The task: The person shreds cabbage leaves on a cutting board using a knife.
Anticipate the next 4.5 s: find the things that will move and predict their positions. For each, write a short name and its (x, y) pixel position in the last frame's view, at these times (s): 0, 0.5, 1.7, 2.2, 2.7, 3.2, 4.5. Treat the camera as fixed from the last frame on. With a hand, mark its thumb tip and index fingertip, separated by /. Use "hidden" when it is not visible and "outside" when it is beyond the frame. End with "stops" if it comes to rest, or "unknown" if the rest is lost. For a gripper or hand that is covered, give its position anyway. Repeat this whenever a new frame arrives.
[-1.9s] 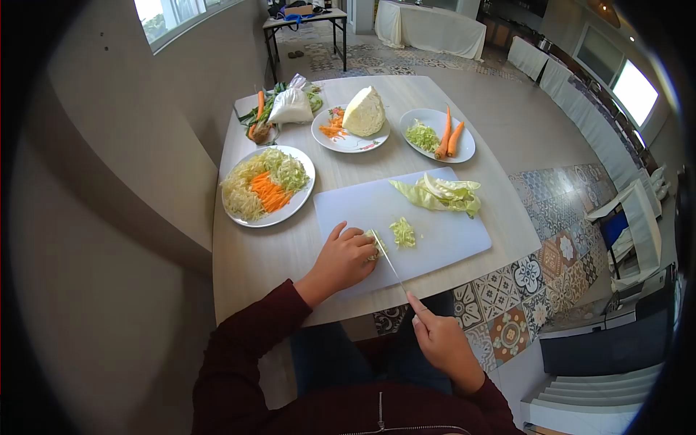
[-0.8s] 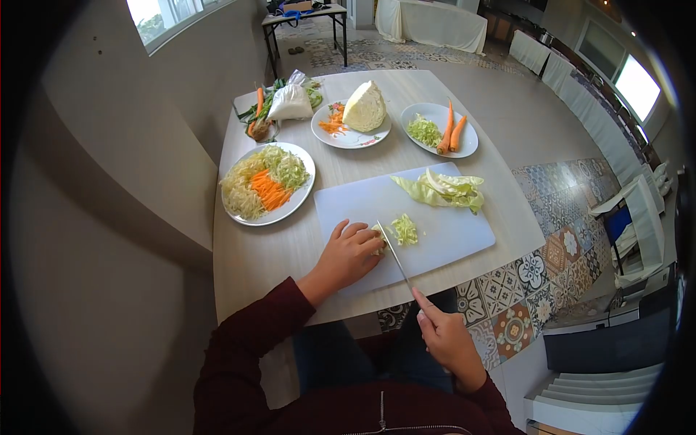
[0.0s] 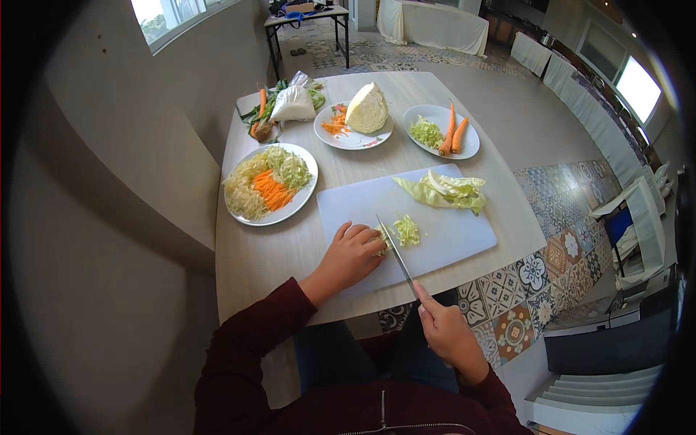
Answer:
white-handled kitchen knife: (408, 275) (403, 269) (418, 291) (421, 298) (426, 295) (414, 297) (402, 286)
right hand: (422, 311)/(417, 284) (414, 300)/(409, 271) (431, 323)/(427, 297) (433, 326)/(427, 298) (436, 326)/(431, 295) (423, 325)/(417, 294) (404, 311)/(404, 279)

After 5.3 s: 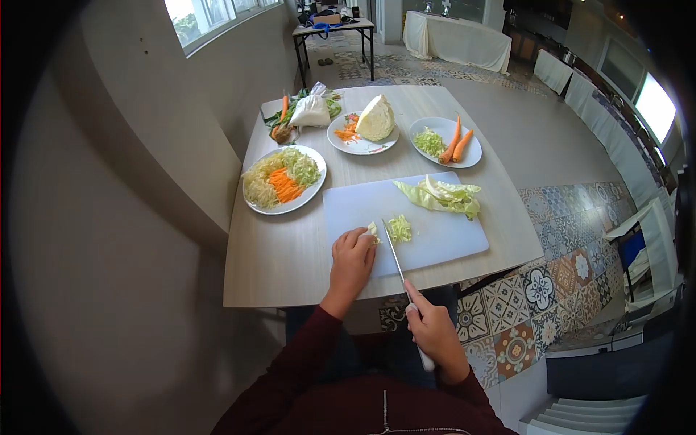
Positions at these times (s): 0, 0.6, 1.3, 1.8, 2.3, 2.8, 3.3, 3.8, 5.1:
white-handled kitchen knife: (405, 285) (397, 287) (392, 288) (386, 283) (384, 265) (397, 298) (381, 263) (400, 283) (406, 279)
right hand: (409, 309)/(407, 283) (400, 308)/(398, 282) (392, 311)/(395, 283) (383, 305)/(390, 275) (381, 287)/(388, 258) (400, 326)/(403, 292) (380, 282)/(385, 254) (402, 301)/(401, 275) (406, 298)/(406, 275)

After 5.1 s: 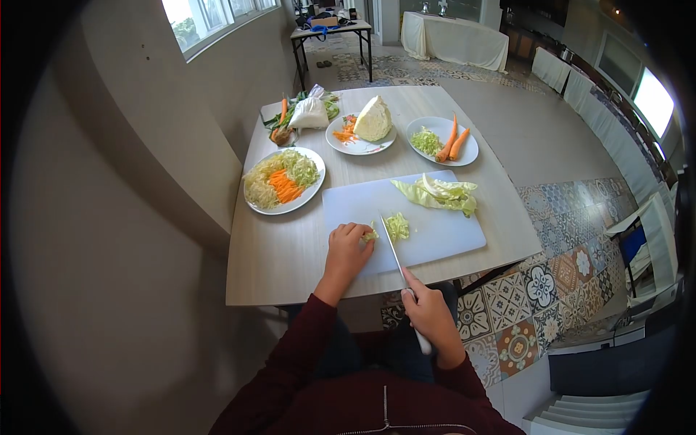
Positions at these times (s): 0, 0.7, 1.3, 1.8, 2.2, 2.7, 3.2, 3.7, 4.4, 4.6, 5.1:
white-handled kitchen knife: (403, 275) (401, 278) (400, 288) (389, 275) (394, 285) (407, 281) (414, 278) (416, 260) (398, 236) stops
small bunch of cabbage leaf pieces: (369, 235) (369, 236) (370, 238) (367, 238) (356, 236) (360, 239) (363, 238) (371, 254) (378, 267) (379, 266) (378, 260)
left hand: (370, 241)/(369, 233) (365, 243)/(369, 236) (366, 244)/(371, 237) (365, 245)/(370, 235) (356, 242)/(357, 230) (358, 245)/(361, 234) (369, 241)/(370, 236) (379, 253)/(376, 254) (385, 262)/(387, 248) (384, 264)/(384, 247) (379, 263)/(378, 255)
right hand: (404, 293)/(404, 271) (405, 297)/(403, 274) (405, 306)/(401, 284) (389, 291)/(389, 268) (396, 302)/(394, 279) (411, 299)/(408, 278) (420, 300)/(417, 273) (403, 294)/(417, 260) (378, 267)/(389, 251) (378, 267)/(389, 253) (384, 264)/(393, 250)

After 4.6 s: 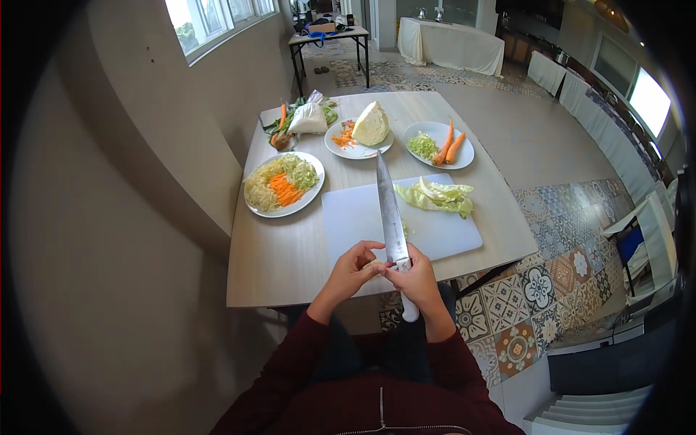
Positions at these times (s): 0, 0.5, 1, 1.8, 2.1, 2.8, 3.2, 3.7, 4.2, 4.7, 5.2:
white-handled kitchen knife: (395, 236) (399, 235) (423, 244) (426, 267) (400, 275) (391, 279) (392, 282) (390, 280) (390, 287) stops
small bunch of cabbage leaf pieces: (378, 265) (377, 260) (370, 248) (366, 242) stops
left hand: (383, 264)/(383, 248) (378, 263)/(377, 256) (369, 246)/(369, 244) (369, 242)/(368, 232) (367, 242)/(363, 237) (369, 245)/(368, 242) stops
right hand: (378, 266)/(388, 253) (383, 264)/(392, 250) (419, 257)/(418, 244) (433, 278)/(432, 251) (408, 295)/(404, 266) (397, 299)/(393, 272) (397, 303)/(393, 278) (394, 301)/(391, 277) (392, 308)/(392, 279) (400, 307)/(396, 279) (399, 307)/(394, 278)

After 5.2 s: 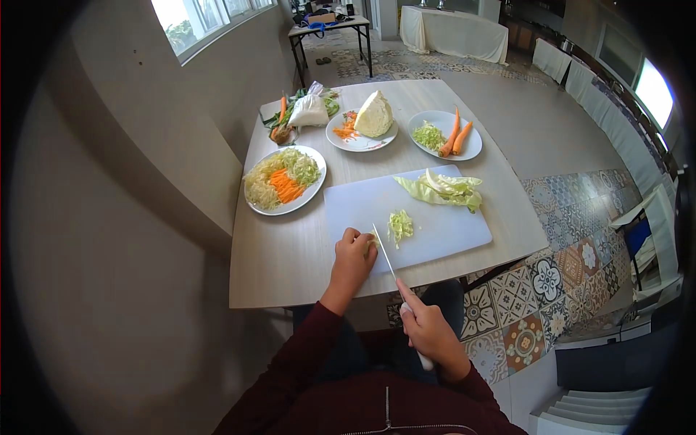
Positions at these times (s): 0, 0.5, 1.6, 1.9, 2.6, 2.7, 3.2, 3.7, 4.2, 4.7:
white-handled kitchen knife: (399, 287) (397, 290) (396, 288) (397, 295) (407, 276) (407, 275) (407, 278) (403, 275) (397, 282) (397, 279)

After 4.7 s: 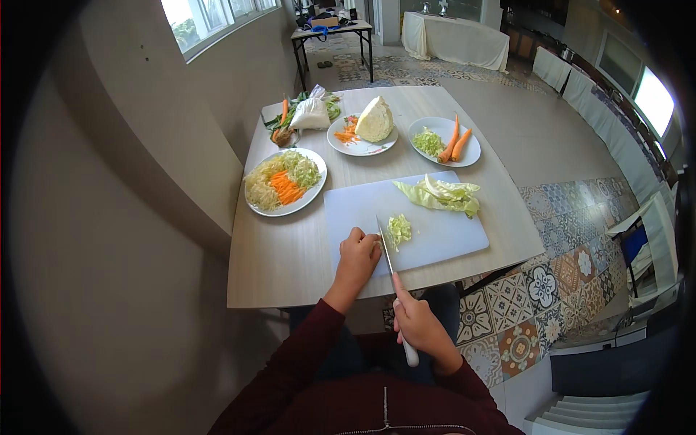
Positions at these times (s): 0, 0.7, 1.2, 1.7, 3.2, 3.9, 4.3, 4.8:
white-handled kitchen knife: (395, 282) (396, 283) (403, 300) (399, 283) (398, 287) (398, 287) (391, 268) (398, 294)
right hand: (394, 304)/(395, 276) (394, 306)/(395, 278) (404, 322)/(402, 296) (404, 306)/(402, 278) (401, 308)/(398, 283) (404, 308)/(398, 284) (394, 286)/(389, 264) (402, 315)/(398, 289)

